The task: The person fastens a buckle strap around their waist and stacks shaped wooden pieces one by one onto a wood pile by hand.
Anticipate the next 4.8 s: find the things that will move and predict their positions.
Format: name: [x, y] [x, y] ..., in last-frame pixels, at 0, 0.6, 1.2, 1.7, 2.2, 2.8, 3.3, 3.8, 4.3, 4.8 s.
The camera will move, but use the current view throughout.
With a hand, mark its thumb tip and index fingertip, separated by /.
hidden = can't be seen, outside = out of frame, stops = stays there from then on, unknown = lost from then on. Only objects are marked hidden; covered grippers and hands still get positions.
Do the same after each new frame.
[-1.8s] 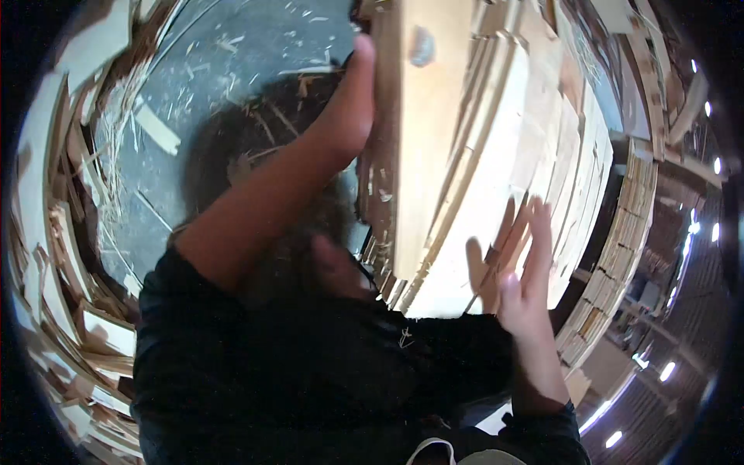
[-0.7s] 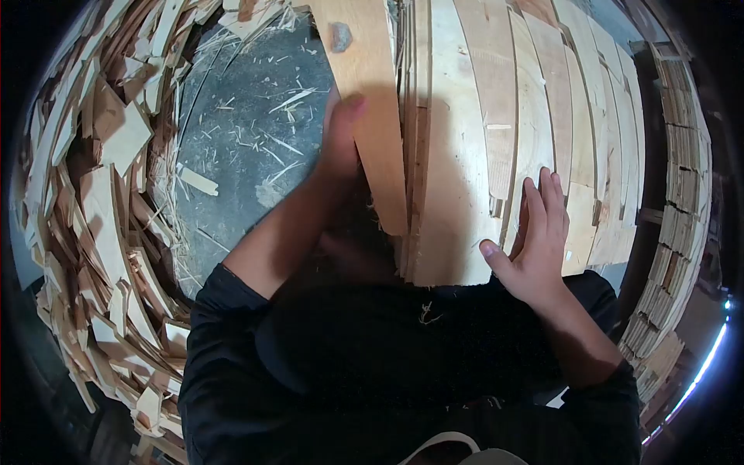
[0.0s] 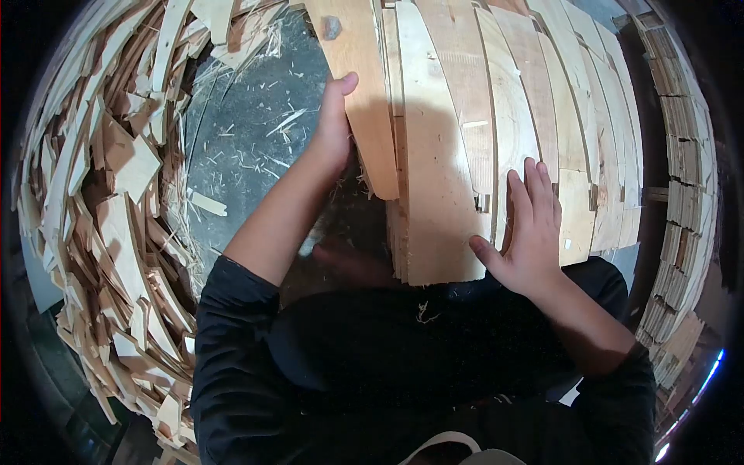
pale tapered wooden piece: [219, 14] [219, 14] [219, 14] [219, 14] outside [256, 38] [243, 129] stops
left hand: [347, 71]/[380, 77] [294, 52]/[335, 57] [310, 22]/[345, 33] [213, 51]/[213, 69] [233, 11]/[234, 27] [259, 148]/[288, 163] [282, 198]/[266, 210] [417, 108]/[329, 75] [433, 114]/[394, 61] [244, 312]/[266, 282]
right hand: [478, 237]/[516, 173] [477, 238]/[517, 174] [478, 239]/[517, 173] [477, 238]/[517, 174] [480, 241]/[521, 173] [484, 243]/[529, 181] [485, 244]/[527, 181] [485, 243]/[527, 182] [482, 244]/[524, 180] [472, 261]/[506, 216]

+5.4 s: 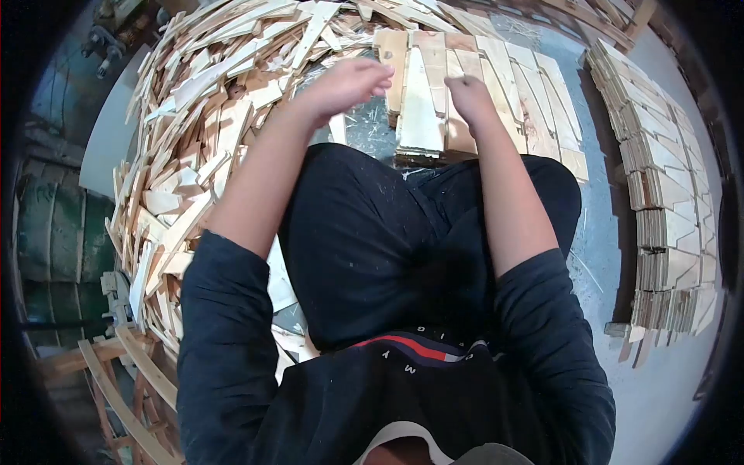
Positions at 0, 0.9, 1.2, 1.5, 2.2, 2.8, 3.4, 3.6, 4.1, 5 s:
pale tapered wooden piece: [336, 123] [336, 123] [336, 123] [336, 123] [336, 123] [336, 123] [332, 105] [331, 105] [325, 113] [471, 94]
left hand: [390, 68]/[390, 79] [389, 58]/[402, 71] [389, 61]/[404, 73] [391, 61]/[406, 73] [375, 55]/[380, 72] [339, 110]/[315, 112] [348, 126]/[330, 129] [348, 119]/[333, 123] [334, 117]/[329, 124] [406, 87]/[422, 60]
right hand: [443, 78]/[448, 85] [468, 98]/[464, 97] [474, 103]/[468, 98] [457, 106]/[455, 105] [419, 126]/[430, 101] [427, 120]/[433, 103] [457, 102]/[454, 104] [447, 106]/[451, 107] [432, 120]/[438, 115] [510, 86]/[485, 75]

